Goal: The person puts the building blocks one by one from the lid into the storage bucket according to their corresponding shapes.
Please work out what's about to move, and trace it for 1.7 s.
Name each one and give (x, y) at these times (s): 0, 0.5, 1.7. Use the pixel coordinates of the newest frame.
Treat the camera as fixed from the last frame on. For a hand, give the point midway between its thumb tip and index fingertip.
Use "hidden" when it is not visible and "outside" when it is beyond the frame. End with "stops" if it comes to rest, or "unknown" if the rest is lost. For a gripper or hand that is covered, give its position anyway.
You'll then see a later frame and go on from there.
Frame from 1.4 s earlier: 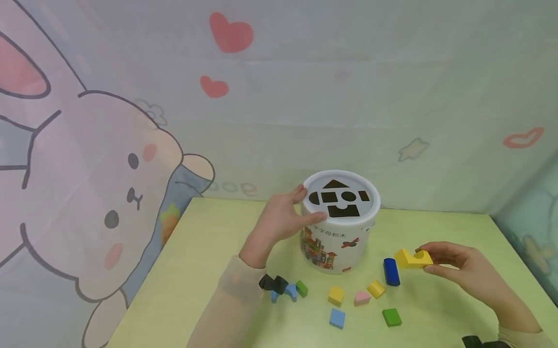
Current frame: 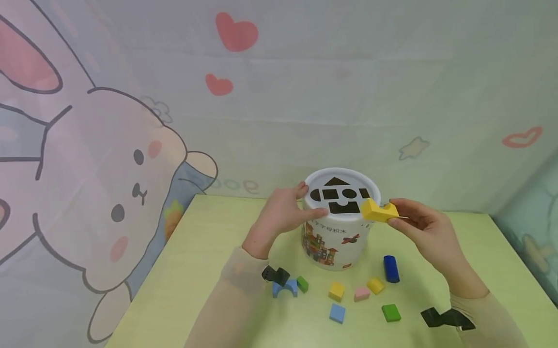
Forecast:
yellow arch block: (379, 211) (356, 196) (346, 202)
right hand: (381, 209) (360, 196) (349, 199)

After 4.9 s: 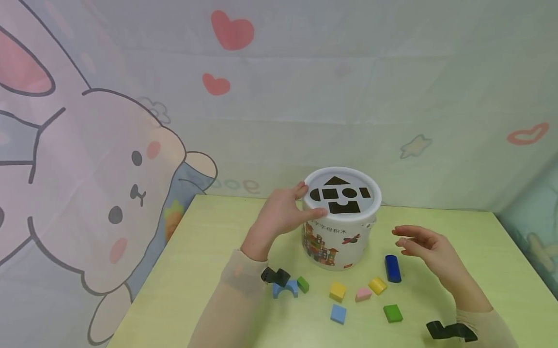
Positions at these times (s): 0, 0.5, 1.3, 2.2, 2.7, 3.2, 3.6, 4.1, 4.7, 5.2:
dark blue cylinder block: (392, 269) (392, 269) (393, 269) (397, 269) (399, 270) (401, 272) (400, 272) (400, 269) (405, 248) (409, 223)
right hand: (388, 230) (388, 248) (382, 258) (385, 259) (386, 258) (386, 257) (387, 258) (387, 256) (394, 237) (402, 213)

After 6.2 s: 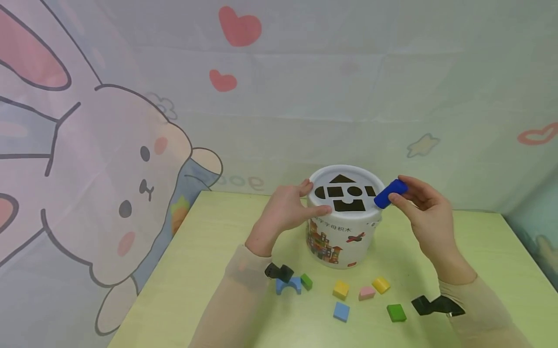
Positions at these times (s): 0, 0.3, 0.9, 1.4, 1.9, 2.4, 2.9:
dark blue cylinder block: (391, 193) (380, 188) (362, 181) (360, 179) (359, 180) hidden hidden
right hand: (386, 186) (375, 180) (358, 173) (353, 172) (352, 174) stops

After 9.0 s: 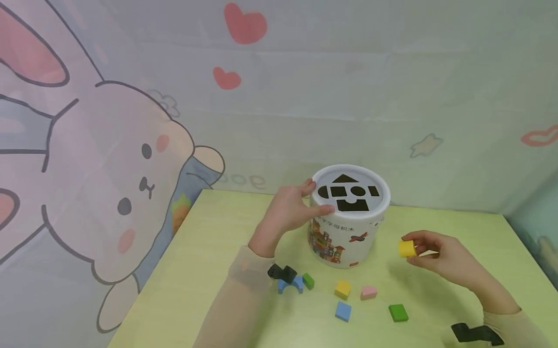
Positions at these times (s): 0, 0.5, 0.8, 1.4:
yellow half-round block: (407, 248) (411, 225) (403, 212) (367, 193)
right hand: (394, 244) (399, 222) (392, 211) (359, 193)

